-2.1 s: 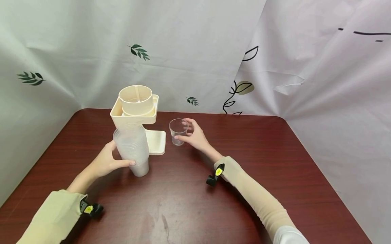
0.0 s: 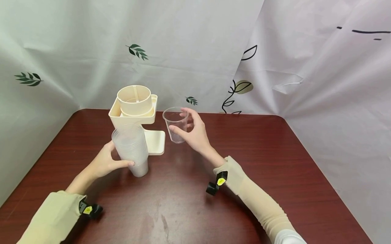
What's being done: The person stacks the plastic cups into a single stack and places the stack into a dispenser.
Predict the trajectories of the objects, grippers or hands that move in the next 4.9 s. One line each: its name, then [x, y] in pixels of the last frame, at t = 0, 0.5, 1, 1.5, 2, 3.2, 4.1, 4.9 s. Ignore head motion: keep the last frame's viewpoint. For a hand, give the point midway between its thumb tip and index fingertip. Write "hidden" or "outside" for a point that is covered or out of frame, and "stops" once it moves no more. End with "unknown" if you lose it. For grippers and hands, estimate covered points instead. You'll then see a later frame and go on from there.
single clear plastic cup: [176, 125] [172, 123] [168, 119] [161, 113] [151, 109] [132, 120] [127, 134] [129, 138]
right hand: [173, 118] [167, 116] [162, 113] [159, 106] [151, 103] [131, 114] [126, 126] [128, 135]

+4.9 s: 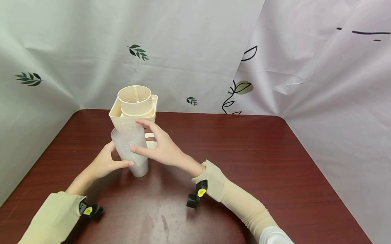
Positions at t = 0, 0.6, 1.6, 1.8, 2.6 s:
stack of translucent plastic cups: [132, 151] [131, 150] [132, 141] [132, 134] [130, 103]
left hand: [129, 151] [126, 152] [123, 145] [123, 140] [120, 111]
right hand: [129, 135] [134, 147] [136, 142] [137, 136] [140, 110]

